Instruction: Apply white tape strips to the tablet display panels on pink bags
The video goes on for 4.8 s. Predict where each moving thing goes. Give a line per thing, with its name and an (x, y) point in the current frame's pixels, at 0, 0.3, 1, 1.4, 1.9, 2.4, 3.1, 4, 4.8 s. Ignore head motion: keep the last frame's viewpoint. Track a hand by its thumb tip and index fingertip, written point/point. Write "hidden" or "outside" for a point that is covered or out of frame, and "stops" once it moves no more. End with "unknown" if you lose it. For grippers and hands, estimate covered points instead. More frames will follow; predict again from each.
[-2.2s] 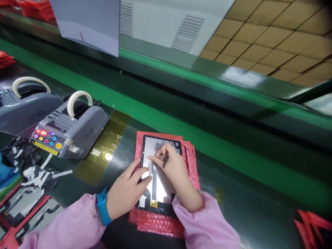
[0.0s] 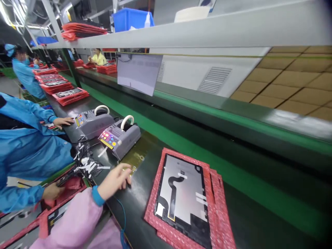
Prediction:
white tape strip: (103, 152) (104, 149) (155, 174) (149, 168) (153, 171) (157, 179) (161, 194) (161, 193) (162, 197)
small yellow tape piece: (264, 241) (264, 241) (264, 241) (264, 241) (264, 241) (264, 241) (264, 241) (264, 244) (176, 215)
left hand: (133, 171)/(132, 170) (106, 149)/(105, 160) (157, 184)/(161, 188) (154, 180)/(159, 177) (157, 183)/(160, 180) (157, 195)/(167, 187) (157, 208)/(173, 203) (159, 205)/(175, 203) (158, 208)/(173, 205)

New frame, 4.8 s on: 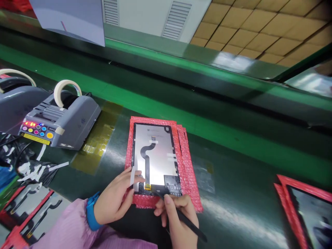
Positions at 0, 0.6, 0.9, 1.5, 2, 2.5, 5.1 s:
black tweezers: (184, 219) (174, 213) (174, 213) (202, 208) (164, 154) (158, 151) (224, 192)
white tape strip: (133, 175) (134, 177) (135, 179) (160, 197) (145, 162) (142, 155) hidden
left hand: (130, 190)/(144, 181) (130, 190)/(145, 181) (128, 191)/(145, 182) (140, 214)/(165, 214) (128, 189)/(149, 181) (132, 165)/(143, 161) unknown
right hand: (166, 195)/(171, 210) (162, 192)/(165, 207) (161, 193)/(165, 208) (181, 206)/(189, 209) (144, 155)/(162, 153) (140, 144)/(154, 144) (211, 177)/(210, 178)

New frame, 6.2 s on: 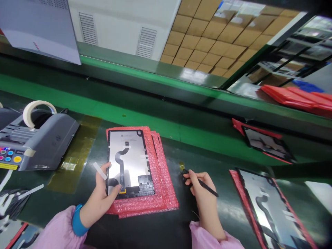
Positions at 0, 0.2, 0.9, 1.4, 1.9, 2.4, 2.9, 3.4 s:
black tweezers: (201, 183) (202, 185) (182, 187) (174, 205) (154, 208) (152, 209) (165, 205) (139, 158)
white tape strip: (100, 171) (105, 171) (97, 184) (102, 194) (106, 198) (110, 202) (131, 204) (129, 167)
small yellow tape piece: (182, 167) (183, 168) (173, 170) (145, 186) (128, 192) (125, 192) (129, 188) (129, 188)
left hand: (116, 182)/(109, 165) (119, 183)/(114, 164) (109, 192)/(106, 174) (110, 199)/(116, 182) (113, 201)/(117, 188) (115, 202)/(123, 194) (121, 224)/(137, 216) (119, 204)/(131, 200)
right hand: (188, 170)/(192, 178) (188, 170)/(193, 179) (174, 180)/(179, 184) (158, 188)/(162, 200) (139, 195)/(143, 205) (135, 192)/(141, 204) (148, 201)/(151, 201) (119, 164)/(137, 158)

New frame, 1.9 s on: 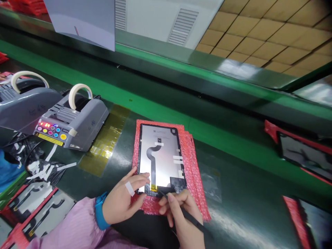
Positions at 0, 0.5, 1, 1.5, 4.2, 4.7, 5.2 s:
black tweezers: (186, 214) (186, 215) (208, 217) (178, 157) outside outside outside
display panel on pink bag: (314, 225) (314, 225) (314, 225) (314, 225) outside outside (323, 227)
display panel on pink bag: hidden hidden hidden hidden (248, 213) (248, 213) (260, 219)
white tape strip: (130, 188) (132, 193) (157, 201) (155, 163) (140, 142) (140, 142) hidden
left hand: (140, 193)/(150, 184) (142, 195)/(153, 190) (153, 221)/(174, 220) (151, 200)/(163, 199) unknown
right hand: (168, 195)/(171, 206) (167, 192)/(170, 204) (185, 206)/(186, 206) (153, 158)/(173, 157) outside outside outside

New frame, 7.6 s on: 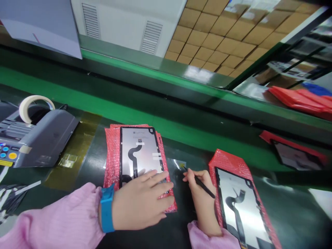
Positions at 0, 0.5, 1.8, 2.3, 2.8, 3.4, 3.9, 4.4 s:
black tweezers: (200, 183) (194, 208) (182, 213) (173, 204) (162, 194) (147, 150) (141, 144) (205, 164)
white tape strip: (3, 174) (3, 174) (3, 174) outside (121, 183) (130, 162) (129, 158) (129, 155)
small yellow tape piece: (182, 165) (161, 183) (137, 189) stops
left hand: (164, 215)/(173, 204) (128, 192)/(138, 184) (135, 196)/(144, 190) outside/(9, 194) (121, 229)/(124, 194) (127, 198)/(137, 196) (129, 177)/(131, 168) (108, 168)/(107, 155)
right hand: (186, 170)/(189, 178) (176, 187)/(180, 201) (164, 192)/(166, 199) unknown

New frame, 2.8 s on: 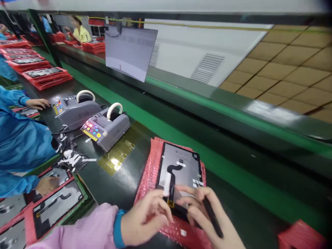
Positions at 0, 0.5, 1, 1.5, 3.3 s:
black tweezers: (212, 216) (197, 168) (186, 161) (274, 227) hidden
stack of display panels on pink bags: (171, 190) (171, 190) (171, 190) (173, 192) (143, 185)
display panel on pink bag: (180, 178) (180, 178) (180, 178) (181, 180) (146, 178)
white tape strip: (167, 185) (175, 172) (169, 169) (170, 167) (132, 170)
small yellow tape piece: (171, 203) (171, 203) (171, 203) (171, 203) (136, 204)
left hand: (164, 220)/(167, 195) (167, 201)/(176, 206) (165, 187)/(169, 180) (149, 169)/(148, 158) (131, 174)/(133, 170)
right hand: (190, 203)/(197, 206) (175, 166)/(193, 168) (168, 156)/(185, 159) (278, 227)/(264, 219) (185, 190)/(186, 179)

